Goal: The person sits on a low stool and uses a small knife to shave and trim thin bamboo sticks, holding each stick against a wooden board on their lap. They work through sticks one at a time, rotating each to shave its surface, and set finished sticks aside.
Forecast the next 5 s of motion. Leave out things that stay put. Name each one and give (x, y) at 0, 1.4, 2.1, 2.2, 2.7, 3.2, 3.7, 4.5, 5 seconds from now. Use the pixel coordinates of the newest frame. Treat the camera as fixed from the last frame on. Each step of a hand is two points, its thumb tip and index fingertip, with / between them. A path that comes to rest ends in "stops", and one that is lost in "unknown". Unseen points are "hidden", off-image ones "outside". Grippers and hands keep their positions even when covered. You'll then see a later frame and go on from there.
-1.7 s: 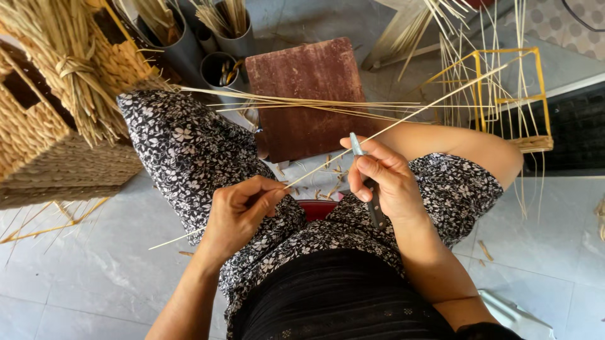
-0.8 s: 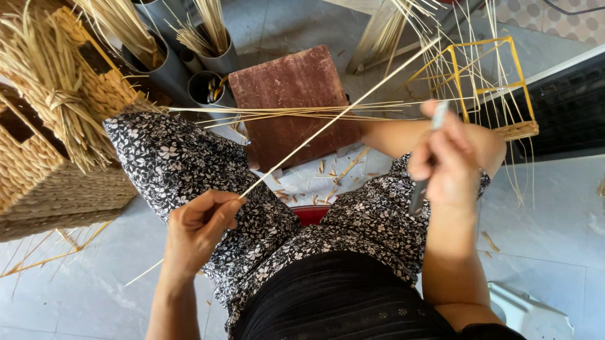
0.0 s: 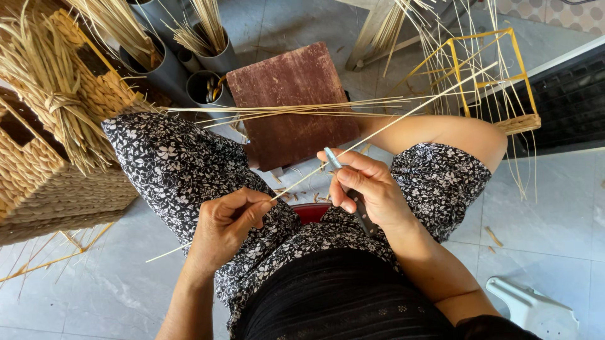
small black-handled knife: (351, 191) (352, 201) (346, 188) (351, 186) (362, 181) (398, 162) (412, 160) (393, 157) (417, 147)
thin bamboo stick: (320, 168) (315, 152) (316, 166) (314, 166) (300, 177) (277, 186) (261, 169) (282, 181) (129, 225)
left hand: (267, 205)/(272, 204) (267, 190)/(272, 189) (273, 197)/(277, 194) (271, 198)/(275, 196) (263, 202)/(266, 200) (242, 209)/(246, 205) (231, 198)/(237, 194) (255, 200)/(258, 198) (103, 187)/(104, 179)
right hand: (345, 171)/(327, 155) (341, 180)/(323, 152) (337, 170)/(319, 154) (343, 165)/(325, 150) (358, 158)/(341, 141) (401, 141)/(389, 119) (414, 134)/(408, 109) (394, 135)/(385, 116) (428, 120)/(418, 105)

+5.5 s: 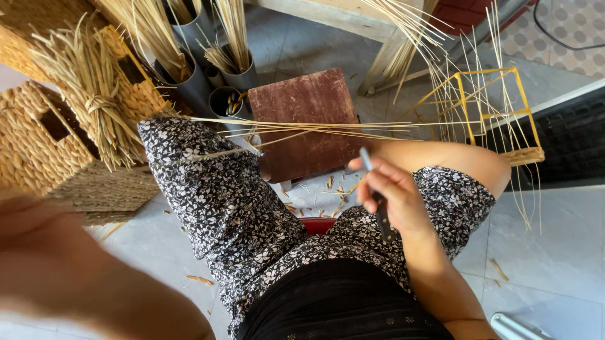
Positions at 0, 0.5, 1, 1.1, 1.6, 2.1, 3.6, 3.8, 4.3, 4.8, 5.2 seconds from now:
small black-handled knife: (377, 195) (355, 200) (370, 193) (368, 193) (357, 202) (405, 182) (358, 199) (375, 191) (345, 202) (332, 232) (321, 256)
thin bamboo stick: (248, 193) (341, 168) (365, 160) (372, 158) (367, 156) (344, 170) (370, 151) (349, 147) (344, 150) (335, 141) (312, 128)
right hand: (372, 176)/(354, 168) (352, 183)/(339, 158) (369, 172)/(356, 152) (367, 173)/(353, 152) (348, 182)/(334, 167) (408, 160)/(398, 140) (350, 181)/(336, 163) (372, 175)/(362, 143) (343, 186)/(333, 158) (334, 226)/(317, 218) (353, 261)/(336, 261)

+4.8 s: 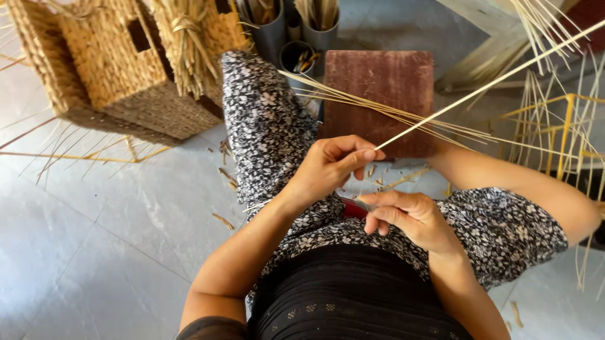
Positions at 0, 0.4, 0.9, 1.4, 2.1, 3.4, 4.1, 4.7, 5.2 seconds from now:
small black-handled knife: (377, 218) (358, 238) (459, 301) (464, 203) (444, 193) (394, 186) (525, 212) (569, 147) (555, 6)
thin bamboo stick: (416, 126) (393, 105) (310, 48) (357, 85) (432, 152) (393, 166) (322, 146) (488, 54) outside
left hand: (371, 151)/(380, 156) (359, 130)/(369, 134) (303, 60)/(316, 60) (339, 95)/(342, 97) (345, 170)/(348, 171) (323, 179)/(327, 181) (278, 153)/(285, 147) (402, 87)/(424, 73) (388, 149)/(388, 148)
right hand: (378, 213)/(364, 200) (389, 253)/(373, 248) (492, 284)/(501, 310) (464, 182)/(458, 161) (450, 172)/(451, 145) (393, 178)/(385, 158) (528, 189)/(536, 172) (538, 137)/(544, 138) (537, 5)/(551, 7)

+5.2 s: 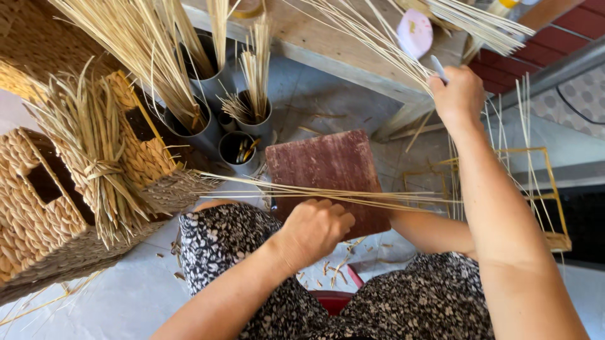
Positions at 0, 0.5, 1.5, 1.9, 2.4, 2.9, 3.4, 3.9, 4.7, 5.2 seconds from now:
small black-handled knife: (442, 74) (410, 112) (352, 180) (379, 180) (477, 209) (385, 304) (370, 295) (423, 278) (386, 308) (390, 284)
thin bamboo stick: hidden hidden (344, 188) (338, 175) (275, 164) (365, 253) (380, 255) (351, 272) (366, 256) (374, 254)
left hand: (341, 229)/(340, 228) (320, 195)/(312, 197) (308, 153)/(305, 154) (323, 167)/(321, 163) (309, 161)/(321, 152) (330, 281)/(336, 271) (329, 281)/(329, 280) (281, 300)/(285, 301) (318, 276)/(322, 272) (322, 282)/(323, 278)

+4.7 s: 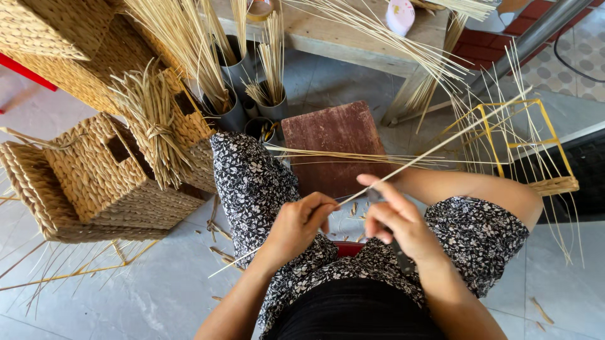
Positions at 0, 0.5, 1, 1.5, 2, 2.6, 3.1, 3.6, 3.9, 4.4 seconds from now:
small black-handled knife: (390, 234) (394, 218) (455, 200) (463, 203) (378, 221) (470, 198) (408, 229) (384, 222) (409, 212) (463, 202)
thin bamboo stick: (369, 188) (377, 190) (340, 203) (322, 188) (369, 188) (328, 209) (350, 185) (366, 196) (359, 200) (320, 217)
left hand: (329, 207)/(333, 207) (333, 212)/(335, 211) (304, 217)/(309, 213) (298, 205)/(299, 203) (336, 209)/(334, 207) (300, 219)/(298, 216) (322, 209)/(323, 209) (328, 219)/(331, 220) (318, 221)/(321, 222) (295, 226)/(300, 229)
right hand: (380, 205)/(366, 182) (386, 192)/(372, 189) (462, 172)/(451, 165) (472, 173)/(459, 161) (370, 197)/(358, 188) (481, 170)/(476, 160) (400, 200)/(388, 180) (376, 199)/(362, 192) (404, 189)/(391, 179) (472, 180)/(464, 168)

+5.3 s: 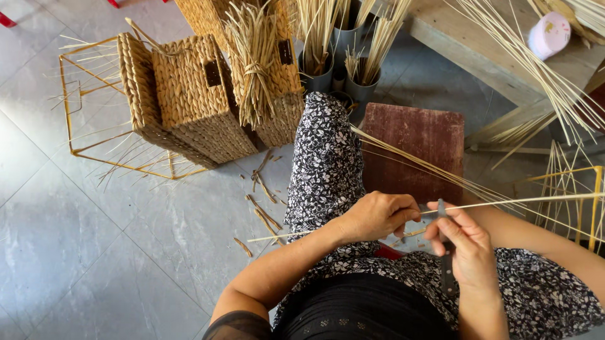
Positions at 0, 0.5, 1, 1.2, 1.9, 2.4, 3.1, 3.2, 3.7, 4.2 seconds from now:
small black-handled knife: (445, 246) (512, 252) (568, 274) (496, 261) (437, 251) (439, 253) (493, 256) (498, 258) (515, 261) (545, 268)
thin bamboo stick: (430, 212) (399, 214) (379, 193) (434, 189) (476, 214) (478, 216) (447, 221) (438, 223) (405, 222) (376, 222)
left hand: (415, 213)/(415, 217) (376, 212)/(377, 220) (357, 199)/(359, 207) (386, 201)/(389, 209) (416, 220)/(415, 229) (409, 223)/(409, 231) (378, 223)/(379, 230) (374, 223)/(375, 230) (358, 220)/(359, 226) (333, 218)/(336, 224)
right hand: (445, 220)/(435, 205) (530, 228)/(522, 211) (597, 249)/(594, 231) (511, 236)/(504, 210) (435, 229)/(418, 219) (438, 230)/(421, 222) (497, 231)/(483, 213) (504, 233)/(489, 215) (526, 237)/(514, 218) (564, 245)/(554, 225)

